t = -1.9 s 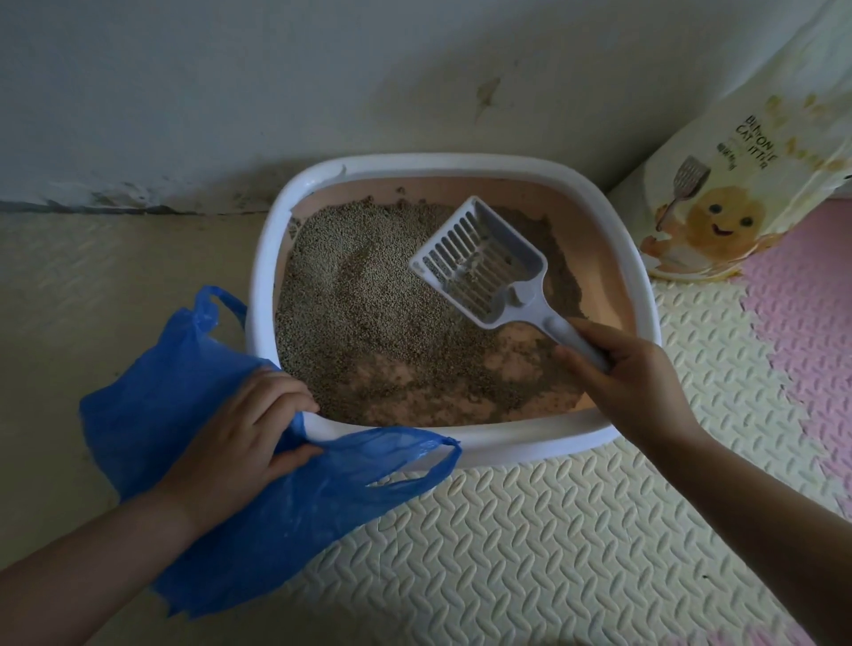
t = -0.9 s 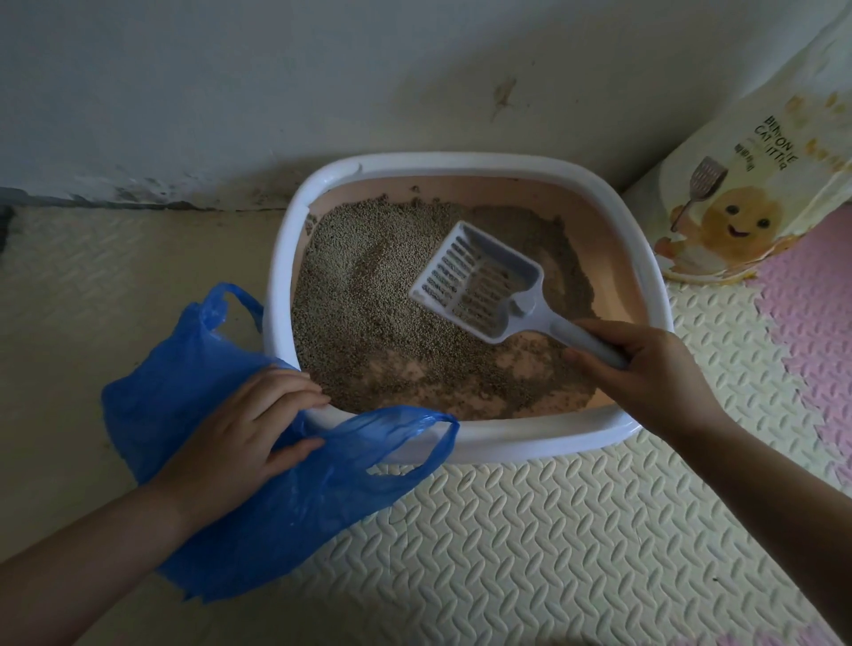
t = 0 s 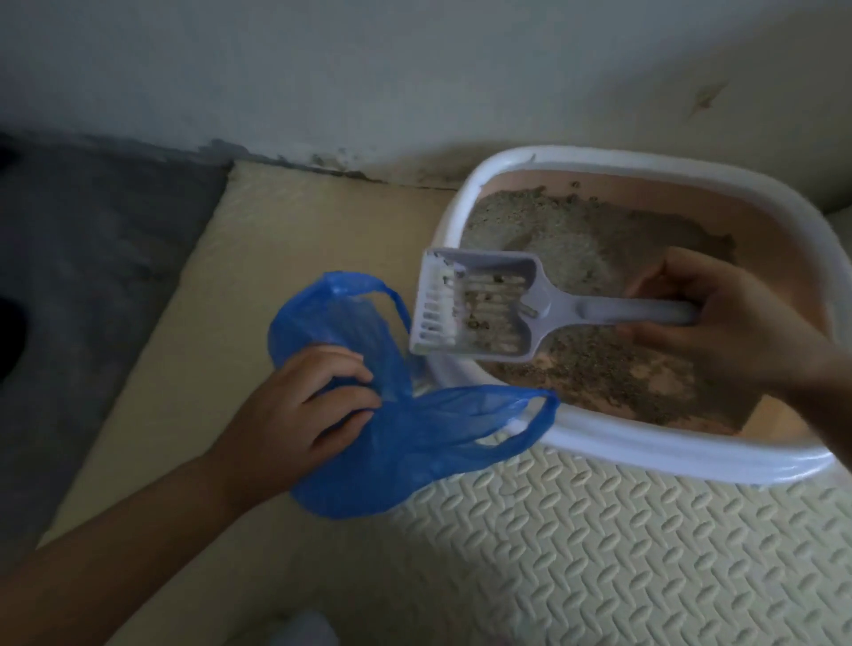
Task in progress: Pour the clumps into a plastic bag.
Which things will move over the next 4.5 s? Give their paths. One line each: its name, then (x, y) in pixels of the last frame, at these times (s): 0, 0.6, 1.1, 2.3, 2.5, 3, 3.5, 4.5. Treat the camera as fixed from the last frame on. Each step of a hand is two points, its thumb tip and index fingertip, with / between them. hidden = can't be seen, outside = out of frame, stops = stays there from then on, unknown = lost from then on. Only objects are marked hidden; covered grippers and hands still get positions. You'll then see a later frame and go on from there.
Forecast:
grey slotted litter scoop: (526, 308) (448, 331) (368, 351) (391, 323) (417, 324) (580, 329) (753, 404) (769, 407)
blue plastic bag: (379, 413) (315, 434) (323, 441) (337, 427) (344, 416) (398, 398) (431, 383) (425, 384)
left hand: (371, 396)/(371, 392) (286, 421)/(295, 416) (291, 448)/(304, 444) (303, 436)/(312, 430) (316, 422)/(326, 414) (422, 402)/(424, 405) (503, 408)/(496, 412) (498, 403)/(496, 402)
right hand: (612, 337)/(621, 305) (493, 324)/(478, 285) (391, 347)/(375, 319) (398, 334)/(374, 325) (469, 313)/(442, 292) (698, 333)/(664, 327) outside (663, 481)/(677, 451)

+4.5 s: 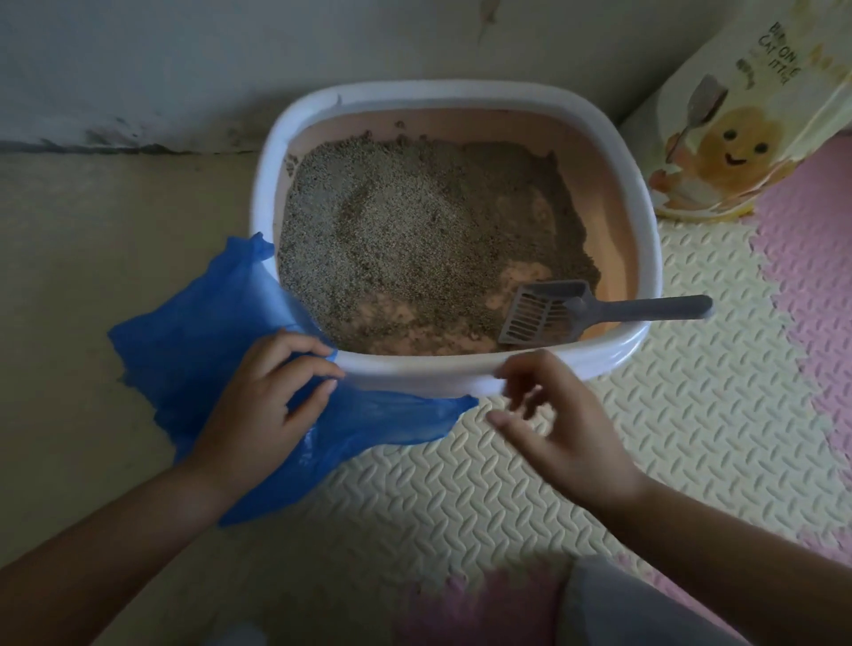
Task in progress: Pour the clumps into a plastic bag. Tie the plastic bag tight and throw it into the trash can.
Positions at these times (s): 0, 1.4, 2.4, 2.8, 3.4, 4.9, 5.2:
blue plastic bag: (246, 380) (76, 416) hidden hidden hidden hidden hidden
left hand: (332, 377)/(339, 374) outside unknown
right hand: (483, 410)/(497, 377) (175, 302)/(153, 269) unknown

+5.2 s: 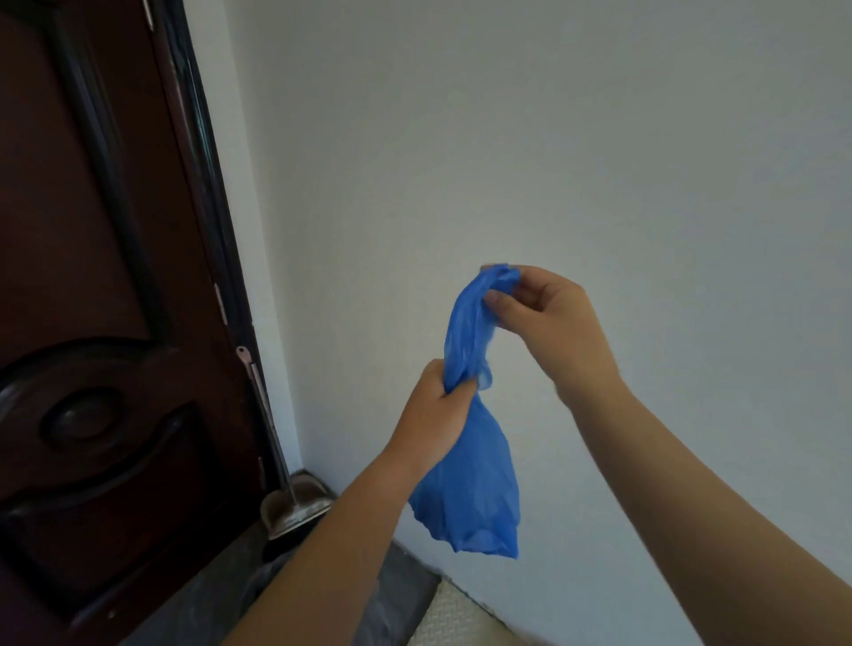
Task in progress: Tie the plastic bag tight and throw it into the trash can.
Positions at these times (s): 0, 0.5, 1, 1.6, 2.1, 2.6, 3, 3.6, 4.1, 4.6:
blue plastic bag: (469, 433) (462, 460) (442, 495) (439, 530) (473, 485) (464, 447) (444, 434) (416, 417) (400, 440) (303, 475)
left hand: (473, 371)/(483, 370) (492, 385)/(490, 414) (482, 381)/(481, 374) (475, 373)/(474, 363) (485, 418)/(473, 402) (472, 377)/(465, 352) (449, 362)/(440, 349) (433, 361)/(419, 341) (430, 391)/(422, 381) (329, 418)/(319, 414)
right hand: (492, 300)/(480, 272) (510, 363)/(478, 347) (505, 365)/(514, 391) (462, 406)/(463, 367) (501, 356)/(507, 377) (517, 355)/(513, 385) (463, 382)/(458, 417) (426, 428)/(421, 391) (425, 387)/(413, 396) (335, 474)/(333, 421)

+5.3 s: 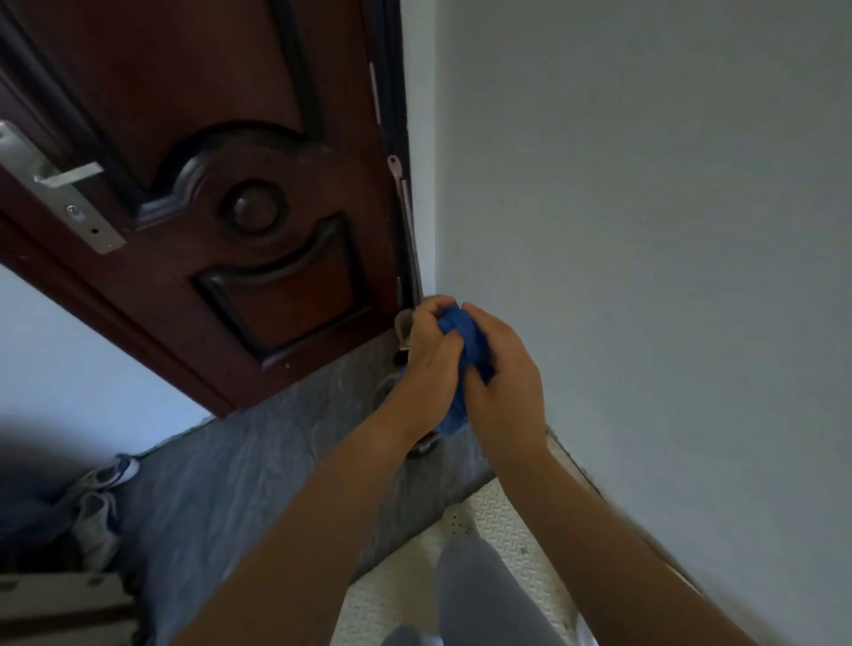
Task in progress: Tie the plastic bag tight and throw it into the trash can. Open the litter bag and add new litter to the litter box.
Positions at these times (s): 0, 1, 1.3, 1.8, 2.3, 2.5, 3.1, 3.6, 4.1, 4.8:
blue plastic bag: (463, 362) (394, 340) (394, 349) (400, 383) (401, 370) (401, 370) hidden hidden hidden hidden
left hand: (460, 328)/(463, 303) (397, 353)/(400, 340) (393, 365)/(398, 354) (398, 395)/(401, 386) (401, 375)/(392, 357) (395, 307)/(385, 286) (501, 123)/(528, 84) outside unknown
right hand: (465, 357)/(466, 305) (415, 362)/(404, 345) (410, 367)/(400, 354) (412, 396)/(405, 386) (413, 373)/(415, 357) (413, 308)/(422, 292) (568, 146)/(648, 83) unknown

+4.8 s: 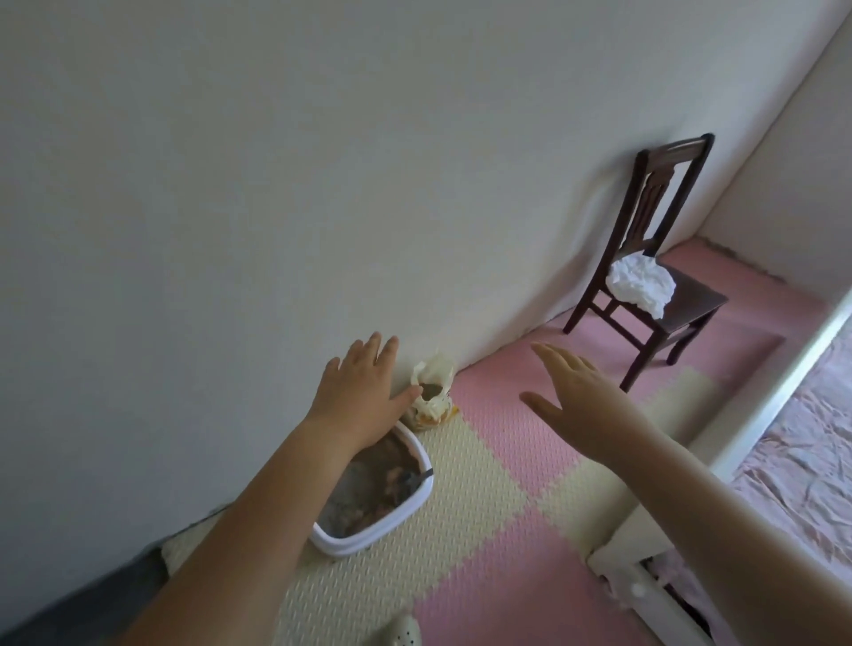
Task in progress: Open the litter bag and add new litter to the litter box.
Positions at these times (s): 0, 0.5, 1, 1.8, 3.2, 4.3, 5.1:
cream and yellow cat litter bag: (431, 394) (431, 394) (431, 394) (431, 386) (440, 401) stops
left hand: (417, 381)/(393, 329) (447, 347)/(423, 314) (442, 388)/(423, 364) (433, 394)/(423, 377) (433, 392)/(425, 394) (475, 396)/(472, 383) (453, 396)/(467, 376)
right hand: (518, 392)/(534, 336) (499, 347)/(499, 314) (459, 380)/(458, 355) (443, 392)/(447, 372) (460, 387)/(467, 391) (477, 405)/(481, 386) (460, 405)/(461, 397)

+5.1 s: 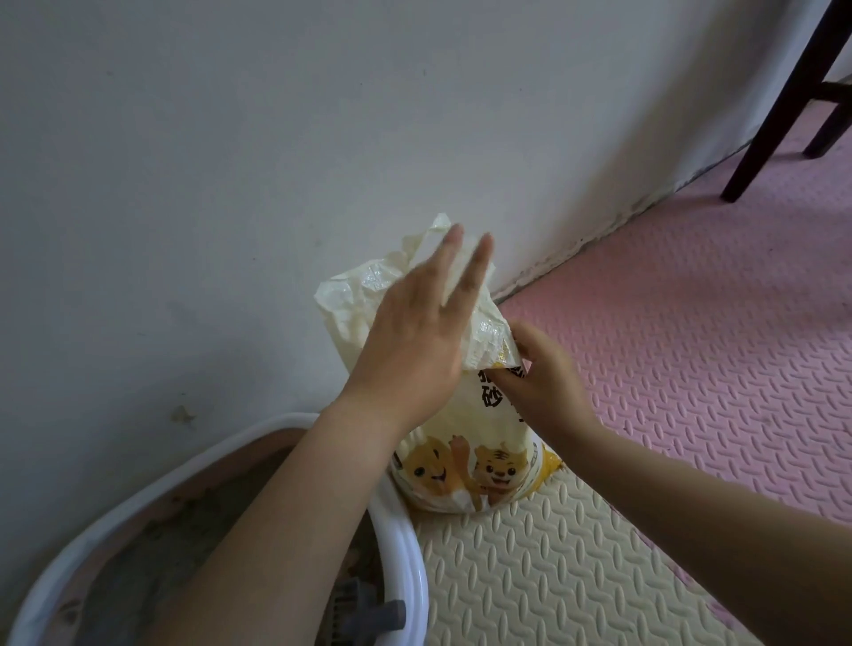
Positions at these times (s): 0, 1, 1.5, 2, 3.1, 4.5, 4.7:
cream and yellow cat litter bag: (446, 380) (449, 399) (437, 407) (445, 417) (444, 427) (379, 500) (364, 525)
left hand: (442, 330)/(480, 234) (475, 371)/(517, 350) (487, 398)/(467, 391) (507, 444)/(476, 409) (497, 419)/(472, 426) (363, 422)/(334, 435) (333, 434)/(311, 443)
right hand: (483, 367)/(480, 337) (496, 483)/(514, 375) (509, 508)/(521, 389) (506, 509)/(512, 393) (500, 493)/(507, 412) (480, 435)/(488, 445) (449, 468)/(466, 471)

